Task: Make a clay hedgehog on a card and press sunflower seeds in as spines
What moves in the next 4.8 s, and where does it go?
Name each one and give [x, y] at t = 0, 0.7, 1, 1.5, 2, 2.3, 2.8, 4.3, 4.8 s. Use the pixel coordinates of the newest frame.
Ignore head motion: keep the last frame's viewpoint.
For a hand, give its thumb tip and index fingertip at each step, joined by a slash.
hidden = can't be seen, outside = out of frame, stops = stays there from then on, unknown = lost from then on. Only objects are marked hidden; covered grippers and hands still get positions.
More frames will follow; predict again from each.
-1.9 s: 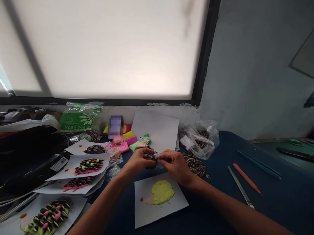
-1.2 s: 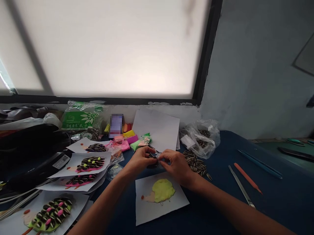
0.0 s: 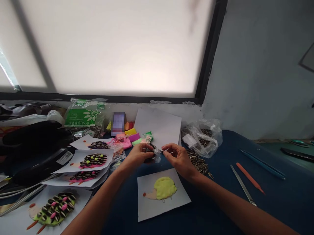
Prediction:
black clay in clear wrapper: [153, 155] [145, 150] [141, 149] stops
left hand: [155, 153]/[153, 150] [143, 146]/[147, 143] [147, 177]/[149, 175] [147, 171]/[149, 172] [147, 170]/[151, 170] [148, 170]/[151, 171] [145, 168]/[148, 167] [149, 169]/[154, 170] [148, 169]/[153, 169]
right hand: [164, 151]/[161, 151] [162, 157]/[160, 159] [163, 157]/[162, 160] [161, 155]/[168, 163] [163, 157]/[163, 162] [162, 155]/[166, 163] [167, 149]/[166, 155] [165, 163]/[164, 165] [162, 170]/[160, 173]

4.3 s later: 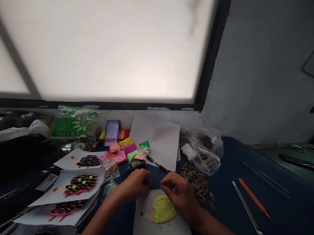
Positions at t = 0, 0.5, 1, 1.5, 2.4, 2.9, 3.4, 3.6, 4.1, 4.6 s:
right hand: [162, 185]/[161, 188] [159, 195]/[156, 200] [157, 203]/[155, 207] [161, 196]/[159, 201] [158, 199]/[156, 205] [159, 201]/[154, 206] [153, 203]/[152, 209] [150, 204]/[151, 210] [149, 205]/[151, 211] [154, 202]/[153, 208]

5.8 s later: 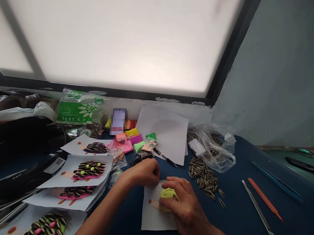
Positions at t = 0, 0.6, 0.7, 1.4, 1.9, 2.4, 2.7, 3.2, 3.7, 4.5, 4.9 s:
black clay in clear wrapper: [144, 156] [144, 156] [144, 156] [146, 156] [147, 156] [157, 157] [161, 157] [161, 156] [152, 153] [150, 157] [151, 158]
left hand: [154, 181]/[157, 183] [154, 180]/[157, 184] [154, 180]/[157, 184] [151, 166]/[155, 166] [134, 163]/[143, 155] [161, 151]/[157, 150] [165, 151]/[161, 149] [161, 155]/[157, 150] [154, 143]/[150, 146] [134, 181]/[143, 176] [134, 171]/[142, 172]
right hand: [167, 199]/[162, 203] [168, 200]/[162, 205] [169, 201]/[161, 204] [184, 168]/[178, 170] [173, 163]/[170, 165] [166, 152]/[162, 162] [168, 151]/[167, 161] [170, 150]/[169, 159] [171, 151]/[166, 155] [178, 157]/[171, 149] [177, 157]/[170, 151]

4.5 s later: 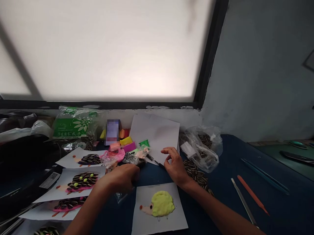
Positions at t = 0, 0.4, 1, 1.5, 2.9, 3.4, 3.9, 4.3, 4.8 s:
black clay in clear wrapper: [139, 163] [140, 164] [137, 167] [137, 167] [137, 167] [127, 156] [146, 167] [142, 164] [149, 168]
peach clay in clear wrapper: [140, 153] [140, 153] [140, 153] [140, 153] [140, 153] [141, 156] [143, 158] [138, 160] [132, 162]
left hand: [125, 188]/[135, 182] [125, 178]/[134, 178] [150, 175]/[152, 179] [149, 175]/[152, 180] [133, 166]/[136, 160] [124, 155]/[127, 153] [142, 167]/[148, 163] [135, 168]/[141, 159] [144, 172]/[149, 164]
right hand: [168, 161]/[160, 153] [167, 161]/[160, 156] [168, 170]/[161, 171] [171, 169]/[166, 169] [169, 169]/[165, 171] [168, 168]/[165, 173] [164, 172]/[161, 173] [166, 170]/[163, 169] [167, 169]/[165, 173]

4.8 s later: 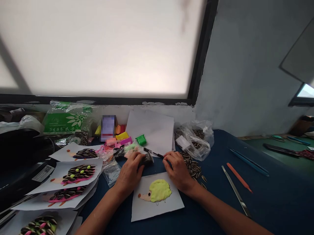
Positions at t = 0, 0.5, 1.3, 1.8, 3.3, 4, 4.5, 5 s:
black clay in clear wrapper: [147, 159] [145, 158] [145, 155] stops
peach clay in clear wrapper: [130, 154] [138, 155] [128, 156] stops
left hand: [142, 163]/[147, 156] [140, 159]/[144, 154] [142, 163]/[147, 164] [145, 166]/[146, 169] [142, 161]/[143, 153] [148, 167]/[150, 170] [153, 173]/[153, 175] [155, 181]/[153, 180]
right hand: [164, 159]/[162, 163] [163, 161]/[160, 164] [161, 167]/[162, 171] [158, 171]/[162, 176] [165, 160]/[161, 163] [168, 158]/[165, 159] [178, 164]/[177, 166] [174, 163]/[173, 166]

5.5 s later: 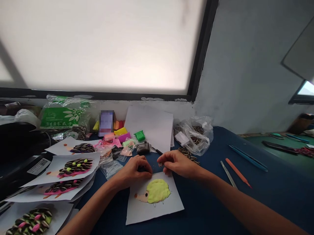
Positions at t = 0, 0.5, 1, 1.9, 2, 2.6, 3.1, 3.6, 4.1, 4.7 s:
striped sunflower seed: [160, 164] [155, 172] [152, 179] [148, 186] [148, 186] [148, 187] stops
right hand: [164, 163]/[158, 164] [158, 173]/[155, 176] [155, 178]/[150, 180] [152, 183]/[147, 188] [152, 183]/[147, 188] [152, 185]/[147, 189] [152, 185]/[148, 190] [155, 185]/[149, 192] [157, 184]/[149, 186] [176, 155]/[173, 156]

